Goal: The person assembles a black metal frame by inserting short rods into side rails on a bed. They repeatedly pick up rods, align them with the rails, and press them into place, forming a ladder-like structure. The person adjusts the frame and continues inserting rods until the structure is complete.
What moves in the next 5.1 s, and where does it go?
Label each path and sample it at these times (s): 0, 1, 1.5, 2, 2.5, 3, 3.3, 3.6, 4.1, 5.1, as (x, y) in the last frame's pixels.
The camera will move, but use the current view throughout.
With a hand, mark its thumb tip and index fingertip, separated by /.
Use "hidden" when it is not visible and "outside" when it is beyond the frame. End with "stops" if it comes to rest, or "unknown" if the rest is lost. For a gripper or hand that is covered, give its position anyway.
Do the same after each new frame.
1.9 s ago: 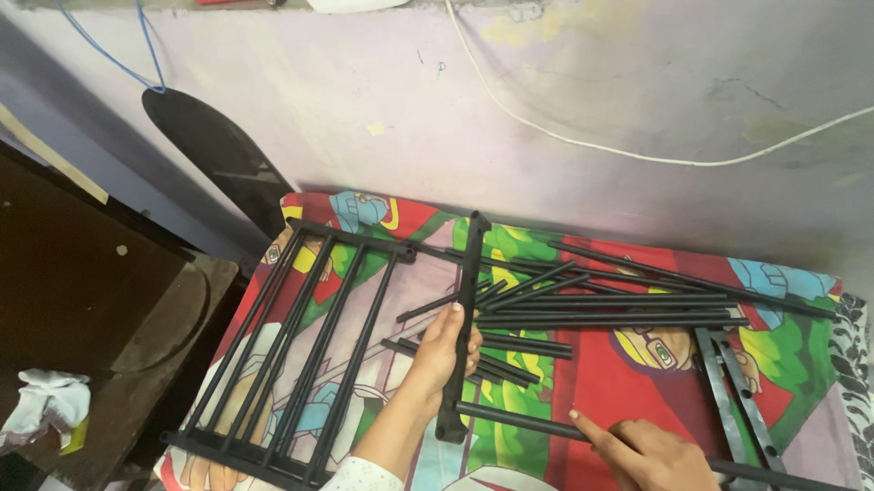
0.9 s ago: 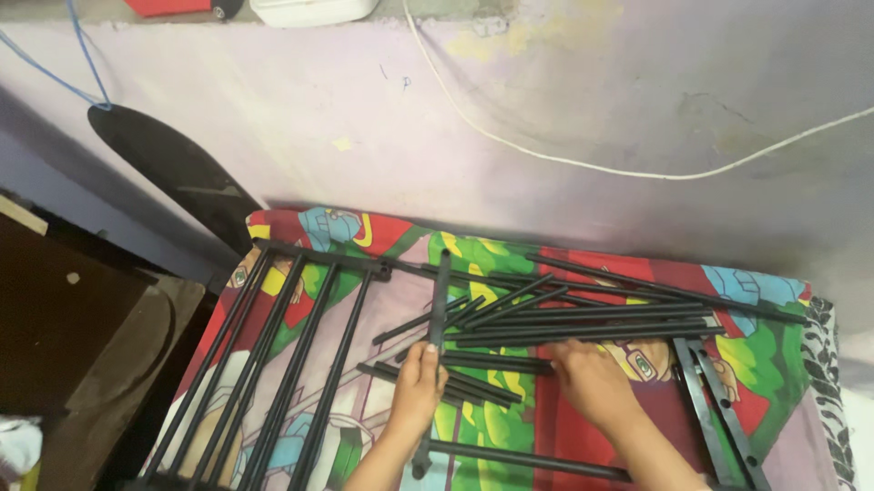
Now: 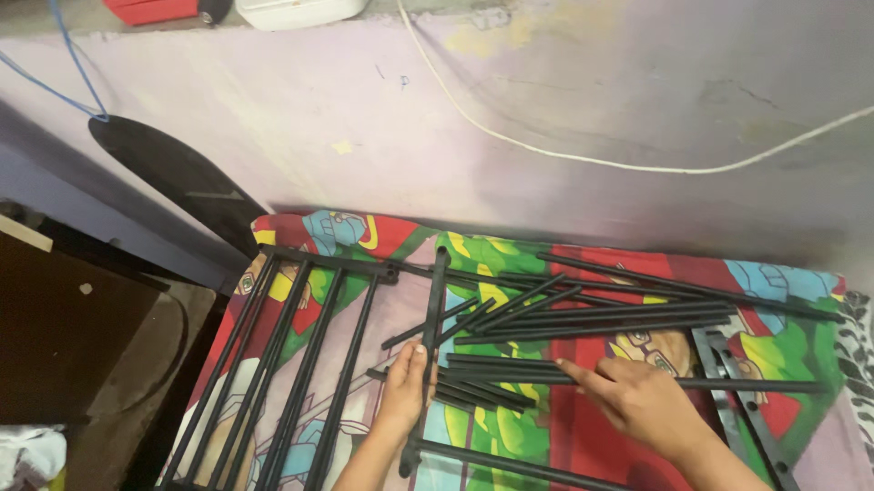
black plastic side rail: (426, 357) (433, 359) (437, 378) (433, 383) (433, 386) (447, 385) (450, 384) (452, 384) (451, 384) (442, 400)
long black rod: (628, 382) (647, 417) (658, 445) (616, 457) stops
long black rod: (601, 322) (601, 322) (601, 322) (594, 324) (627, 366) (656, 385) (667, 397) (665, 399) (679, 391) (716, 475)
left hand: (421, 347)/(435, 357) (429, 348)/(443, 356) (441, 358)/(449, 377) (442, 353)/(441, 387) (435, 354)/(445, 389) (444, 356)/(454, 394) (445, 357)/(454, 396) (445, 357)/(455, 398) (452, 361)/(454, 401) (446, 350)/(452, 365)
right hand: (591, 392)/(561, 359) (582, 421)/(563, 385) (580, 437)/(568, 425) (566, 347)/(560, 322) (579, 367)/(579, 354) (592, 387)/(594, 371) (609, 394)/(607, 376) (604, 394)/(598, 374) (607, 389)/(604, 368) (591, 340)/(584, 314)

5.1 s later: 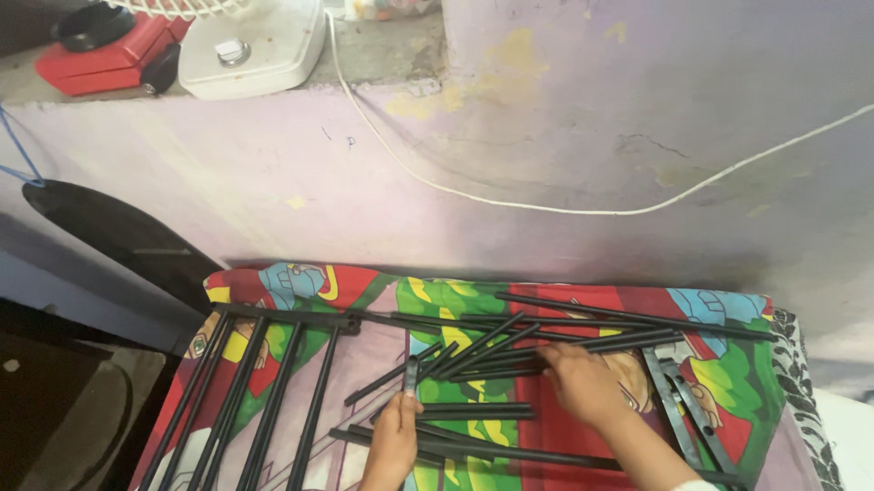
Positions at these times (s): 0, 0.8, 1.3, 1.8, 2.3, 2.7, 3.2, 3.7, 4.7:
black plastic side rail: (406, 447) (418, 437) (431, 452) (428, 459) (427, 463) (428, 464) (345, 432) (335, 442) (347, 461)
long black rod: (563, 356) (601, 374) (647, 411) (661, 421) (658, 424) (664, 435) (545, 394) stops
black plastic side rail: (673, 413) (673, 413) (673, 413) (673, 413) (673, 413) (673, 413) (673, 413) (675, 449) outside
left hand: (407, 394)/(415, 409) (421, 377)/(434, 398) (431, 382)/(443, 407) (431, 383)/(443, 415) (431, 384)/(442, 416) (436, 386)/(443, 416) (338, 380)/(357, 404) (333, 393)/(348, 416) (552, 483)/(542, 432)
right hand: (546, 373)/(539, 348) (584, 383)/(569, 350) (618, 411)/(610, 385) (619, 421)/(615, 393) (622, 422)/(616, 393) (610, 422)/(603, 400) (760, 366)/(756, 350) (672, 476)/(689, 441) outside/(706, 478)

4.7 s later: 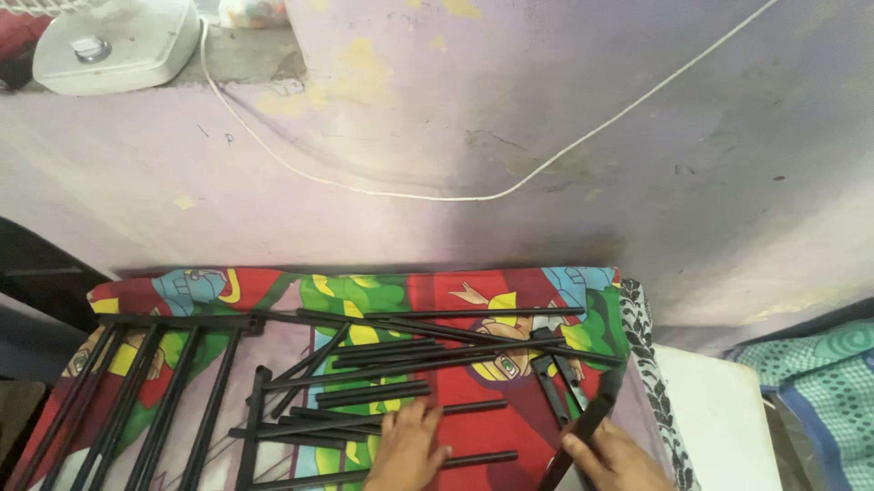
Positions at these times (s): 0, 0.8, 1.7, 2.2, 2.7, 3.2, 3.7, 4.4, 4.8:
long black rod: (382, 419) (382, 419) (382, 419) (382, 419) (382, 419) (332, 423) (343, 422) (364, 429) (370, 429)
long black rod: (389, 370) (383, 385) (338, 375) (348, 378) (353, 386) stops
black plastic side rail: (576, 443) (548, 437) (531, 446) (525, 449) (521, 458) (521, 463) (525, 461) (527, 461) (518, 457)
left hand: (445, 453)/(437, 408) (466, 408)/(466, 396) (459, 394)/(466, 386) (465, 393)/(469, 388) (466, 395)/(471, 390) (460, 455)/(471, 438) (467, 445)/(470, 439) (471, 462)/(478, 429) (481, 445)/(482, 436)
right hand: (569, 440)/(570, 428) (535, 432)/(542, 407) (517, 419)/(522, 397) (513, 418)/(522, 396) (508, 422)/(525, 397) (511, 465)/(520, 435) (516, 456)/(521, 429) (519, 455)/(528, 428) (508, 432)/(522, 423)

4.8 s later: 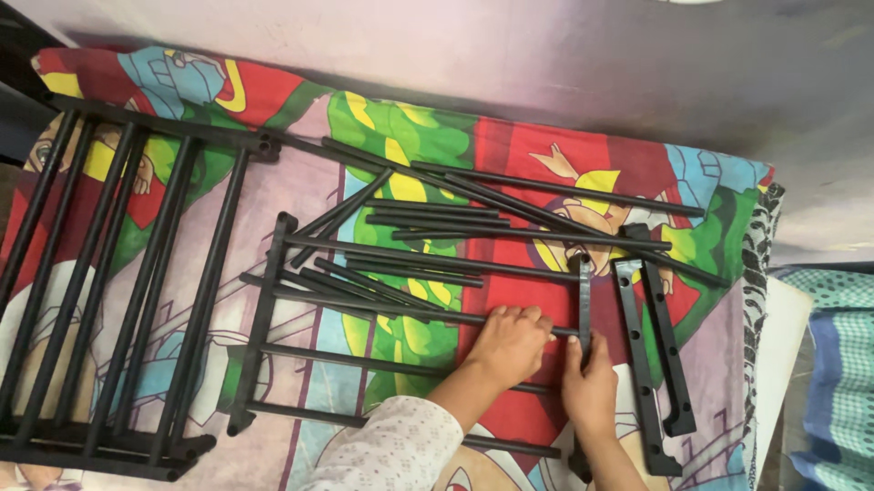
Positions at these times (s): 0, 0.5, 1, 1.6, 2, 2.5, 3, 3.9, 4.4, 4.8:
left hand: (539, 343)/(540, 333) (532, 345)/(542, 327) (546, 362)/(550, 329) (517, 393)/(528, 382) (527, 387)/(534, 379) (523, 387)/(538, 372) (539, 352)/(540, 334) (526, 330)/(538, 318) (526, 331)/(541, 315) (523, 338)/(542, 314)
right hand: (574, 336)/(588, 328) (569, 344)/(585, 325) (568, 382)/(591, 343) (570, 403)/(582, 369) (565, 394)/(581, 360) (562, 396)/(580, 358) (574, 371)/(593, 336) (575, 346)/(586, 312) stops

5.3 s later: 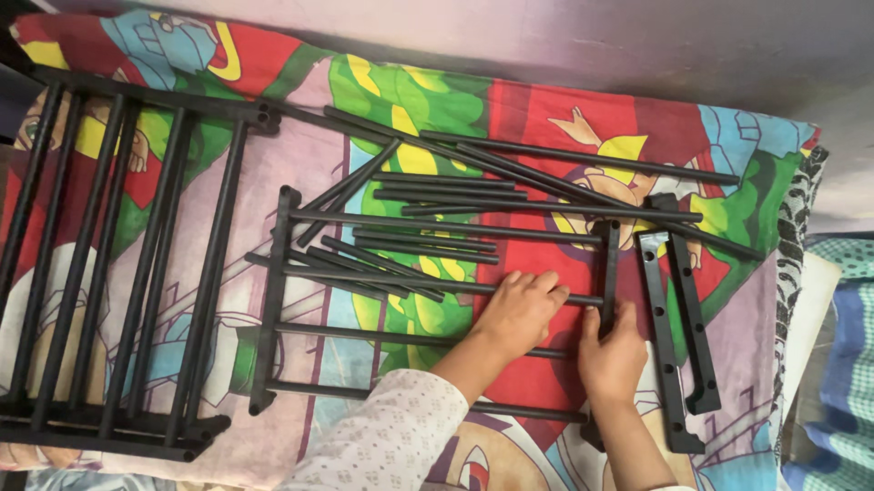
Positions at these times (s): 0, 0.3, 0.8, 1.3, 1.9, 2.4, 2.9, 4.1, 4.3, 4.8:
left hand: (543, 319)/(564, 290) (543, 319)/(562, 293) (540, 322)/(561, 292) (548, 310)/(556, 301) (561, 267)/(571, 242) (556, 256)/(574, 240) (555, 257)/(577, 237) (569, 309)/(567, 283) (550, 306)/(555, 299) (558, 308)/(562, 288)
right hand: (592, 306)/(613, 299) (606, 313)/(617, 284) (601, 314)/(612, 287) (600, 315)/(611, 289) (597, 292)/(618, 268) (597, 284)/(613, 254) (602, 286)/(615, 256) (596, 319)/(614, 278) (588, 323)/(612, 278) (602, 316)/(612, 285)

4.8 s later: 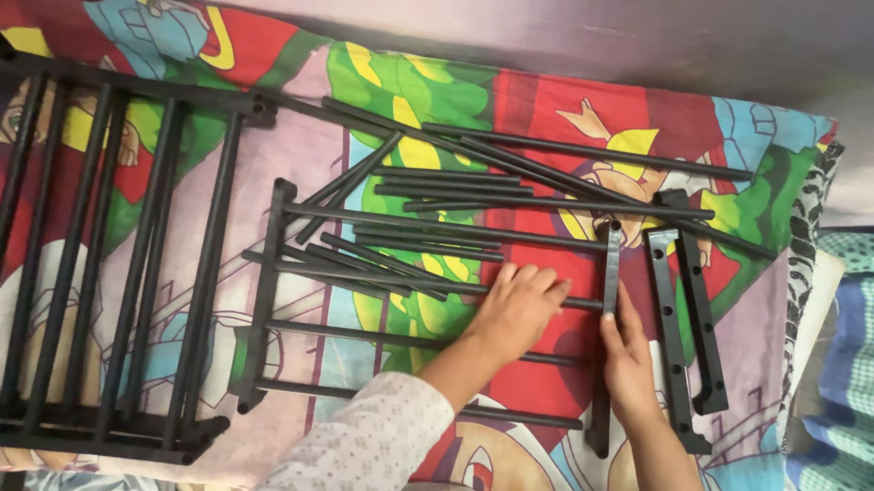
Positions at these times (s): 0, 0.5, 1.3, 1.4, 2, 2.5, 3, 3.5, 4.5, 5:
left hand: (561, 309)/(565, 288) (529, 371)/(546, 356) (542, 365)/(544, 361) (541, 365)/(544, 360) (542, 367)/(543, 359) (548, 365)/(546, 356) (550, 365)/(550, 355) (555, 369)/(556, 356) (558, 425)/(549, 403) (536, 429)/(533, 424)
right hand: (606, 316)/(616, 284) (611, 369)/(610, 344) (602, 366)/(602, 342) (602, 367)/(603, 342) (601, 369)/(599, 344) (608, 368)/(599, 346) (609, 371)/(605, 348) (611, 369)/(604, 345) (612, 387)/(610, 359) (592, 426)/(596, 390)

